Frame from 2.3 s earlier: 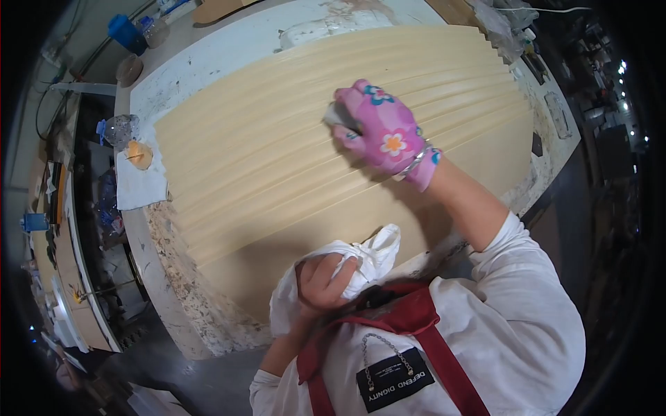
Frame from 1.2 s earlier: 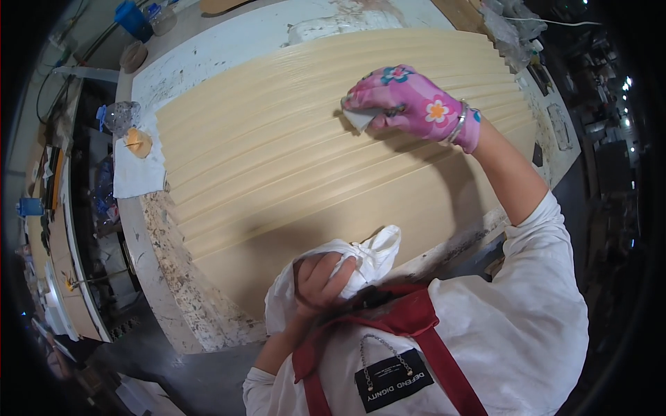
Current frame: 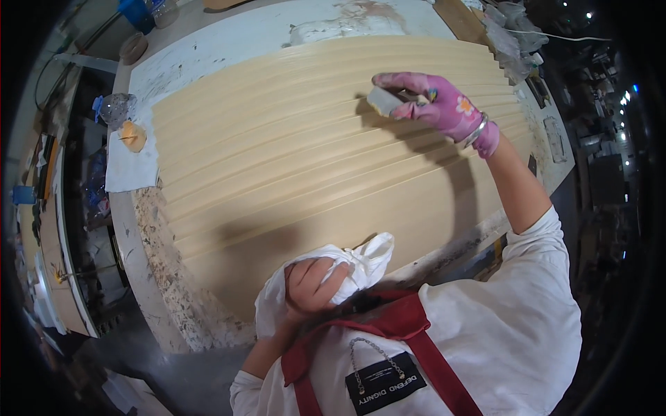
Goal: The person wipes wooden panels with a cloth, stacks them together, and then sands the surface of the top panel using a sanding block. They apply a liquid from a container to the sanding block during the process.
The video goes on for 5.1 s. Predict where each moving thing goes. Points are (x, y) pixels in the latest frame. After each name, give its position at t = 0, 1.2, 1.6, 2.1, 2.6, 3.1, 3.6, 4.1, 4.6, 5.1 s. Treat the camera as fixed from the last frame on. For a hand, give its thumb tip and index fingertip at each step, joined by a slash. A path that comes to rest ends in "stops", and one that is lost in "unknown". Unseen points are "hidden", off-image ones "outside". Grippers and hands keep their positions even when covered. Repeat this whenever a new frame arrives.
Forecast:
small grey-white sponge block: (383, 101) (373, 108) (355, 112) (369, 108) (435, 83) (373, 109) (219, 89) (168, 137) (142, 168) (142, 168)
white cloth: (352, 267) (351, 267) (352, 266) (350, 267) (355, 267) (350, 266) (331, 276) (322, 282) (350, 278) (222, 204)
left hand: (350, 288)/(341, 267) (346, 281)/(342, 263) (355, 287)/(341, 264) (344, 277)/(345, 267) (344, 279)/(342, 263) (341, 273)/(340, 259) (352, 280)/(359, 259) (357, 285)/(361, 273) (345, 273)/(344, 258) (216, 199)/(193, 187)
right hand: (394, 113)/(376, 80) (379, 119)/(366, 100) (364, 121)/(350, 99) (380, 116)/(366, 97) (440, 99)/(440, 67) (384, 119)/(373, 95) (218, 108)/(211, 68) (139, 184)/(144, 178) (335, 195)/(311, 167) (492, 154)/(505, 130)

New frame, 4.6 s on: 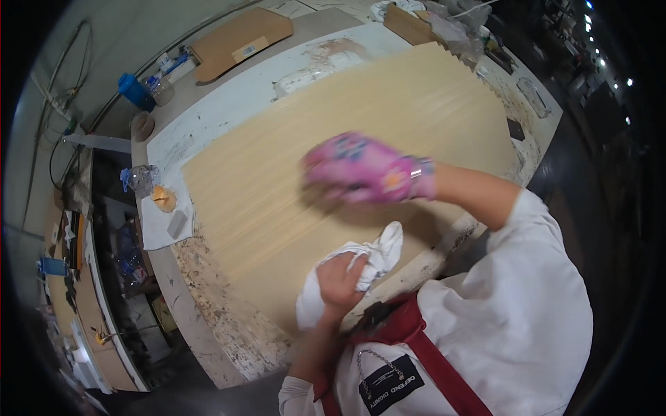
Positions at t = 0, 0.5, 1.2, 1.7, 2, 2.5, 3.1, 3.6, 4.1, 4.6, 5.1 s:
white cloth: (366, 263) (259, 227) (516, 80) (419, 59) (486, 54) (527, 103) stops
bunch of light wooden panels: (312, 99) (312, 99) (312, 99) (312, 99) (312, 99) (312, 99) (327, 102) (367, 132) (406, 179) (387, 193) (379, 191)
bunch of light wooden panels: (328, 127) (328, 127) (328, 127) (328, 127) (328, 127) (328, 127) (337, 135) (374, 175) (408, 226) (389, 237) (402, 221)
bunch of light wooden panels: (340, 162) (340, 162) (340, 162) (340, 162) (340, 162) (340, 162) (353, 170) (391, 215) (425, 262) (404, 268) (420, 259)
bunch of light wooden panels: (369, 213) (369, 213) (369, 213) (369, 213) (369, 213) (369, 213) (387, 232) (417, 244) (453, 283) (433, 281) (455, 272)
left hand: (368, 271)/(363, 256) (248, 230)/(228, 225) (483, 124)/(456, 95) (379, 155)/(353, 136) (373, 149)/(348, 132) (377, 150)/(355, 134) (277, 104)/(263, 131) (306, 144)/(278, 167) (350, 203)/(323, 211) (394, 212)/(366, 184) (405, 199)/(379, 175)
right hand: (335, 199)/(312, 183) (471, 133)/(474, 107) (485, 96)/(473, 80) (394, 102)/(382, 88) (487, 61)/(481, 50) (495, 108)/(490, 95) (393, 56)/(402, 59) (452, 75)/(453, 71) (487, 112)/(482, 105) (492, 127)/(473, 97) (492, 136)/(468, 101)

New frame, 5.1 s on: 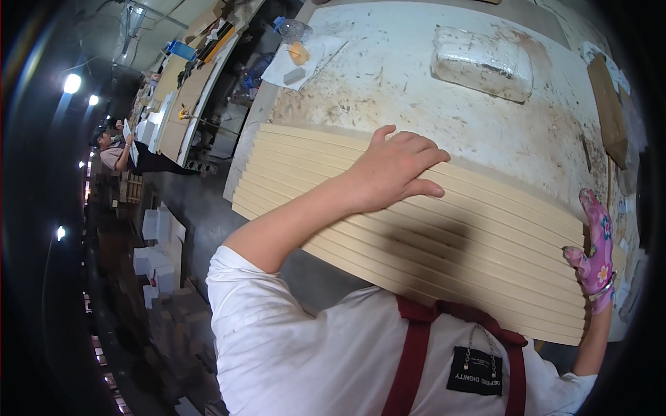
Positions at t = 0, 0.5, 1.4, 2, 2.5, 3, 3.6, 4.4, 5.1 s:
bunch of light wooden panels: (447, 179) (480, 151) (481, 128) (511, 143) (487, 173) (470, 154) (473, 77) (483, 95) (478, 91)
bunch of light wooden panels: (427, 213) (427, 213) (427, 213) (427, 213) (427, 213) (427, 213) (427, 213) (427, 213) (509, 239)
left hand: (436, 194)/(441, 157) (441, 147)/(446, 119) (453, 134)/(464, 99) (437, 134)/(458, 101) (455, 192)/(470, 154) (339, 87)/(330, 102) (269, 38)/(294, 33) (312, 37)/(284, 25) (426, 249)/(460, 193)
right hand: (566, 250)/(585, 198) (569, 240)/(592, 190) (573, 200)/(582, 156) (549, 181)/(562, 152) (602, 207)/(592, 211) (605, 195)/(596, 206) (612, 163)/(617, 145) (603, 135)/(612, 132) (563, 291)/(604, 235)

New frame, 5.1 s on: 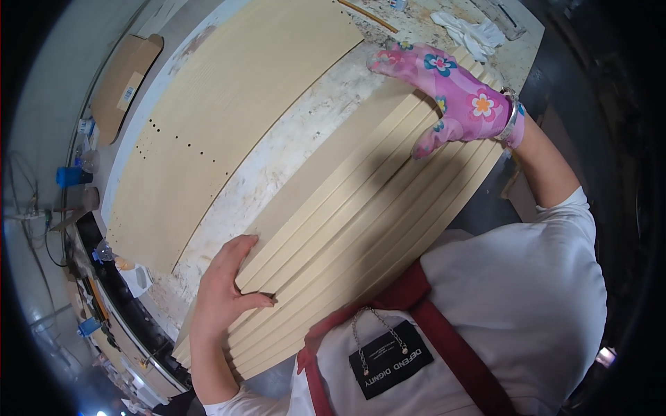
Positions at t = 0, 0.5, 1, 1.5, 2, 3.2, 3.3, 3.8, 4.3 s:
bunch of light wooden panels: (328, 198) (292, 176) (303, 195) (310, 223) (290, 214) (229, 160) (207, 111) stops
bunch of light wooden panels: (359, 234) (359, 234) (359, 234) (359, 234) (359, 234) (359, 234) (359, 234) (358, 208) (344, 203)
left hand: (280, 305)/(252, 241) (248, 257)/(207, 225) (272, 264)/(237, 224) (187, 304)/(203, 317) (180, 297)/(188, 310) (142, 272)/(132, 283) (142, 283)/(137, 283) (296, 322)/(281, 276) (282, 305)/(266, 272)
right hand: (418, 157)/(379, 67) (455, 1)/outside (429, 38)/(431, 47) (413, 57)/(420, 69) (384, 65)/(389, 82) (360, 24)/(357, 5) (404, 32)/(407, 26) (481, 73)/(471, 50) (478, 71)/(463, 48)

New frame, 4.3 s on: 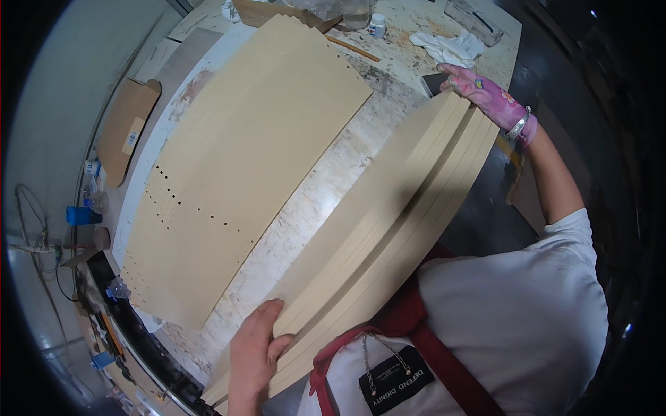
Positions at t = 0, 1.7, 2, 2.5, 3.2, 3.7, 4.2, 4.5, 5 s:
bunch of light wooden panels: (349, 234) (303, 224) (265, 197) (269, 196) (233, 179) stops
bunch of light wooden panels: (387, 268) (387, 268) (387, 268) (387, 268) (382, 271) (294, 238) (285, 218) (288, 221) (278, 230)
left hand: (294, 334)/(277, 305) (164, 354)/(175, 349) (148, 352)/(154, 334) (164, 318)/(158, 318) (237, 363)/(242, 373) (164, 386)/(167, 361) (167, 362)/(171, 342) (171, 343)/(173, 332) (180, 345)/(188, 326)
right hand: (456, 90)/(440, 68) (388, 79)/(381, 66) (370, 71)/(357, 53) (342, 80)/(343, 60) (430, 143)/(430, 151) (394, 68)/(383, 67) (368, 83)/(363, 55) (353, 87)/(361, 63) (378, 67)/(369, 64)

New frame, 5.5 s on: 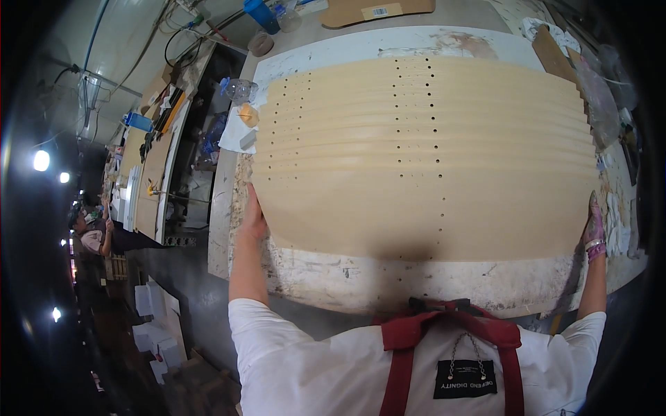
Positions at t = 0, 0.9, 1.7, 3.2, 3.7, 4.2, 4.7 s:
dark sanding block: (598, 248) (598, 248) (598, 248) (578, 144) (581, 134) (514, 113) (570, 123)
bunch of light wooden panels: (435, 132) (436, 151) (437, 135) stops
bunch of light wooden panels: (432, 203) (426, 233) (435, 206) stops
left hand: (245, 182)/(269, 177) (235, 153)/(259, 156) (344, 200)/(333, 171) (353, 177)/(347, 152) (342, 179)/(334, 154) (388, 168)/(379, 136) unknown
right hand: (595, 197)/(588, 188) (603, 166)/(588, 163) (622, 236)/(629, 238) (558, 156)/(569, 140) (570, 159)/(579, 140) (519, 148)/(521, 125) (577, 143)/(583, 125)

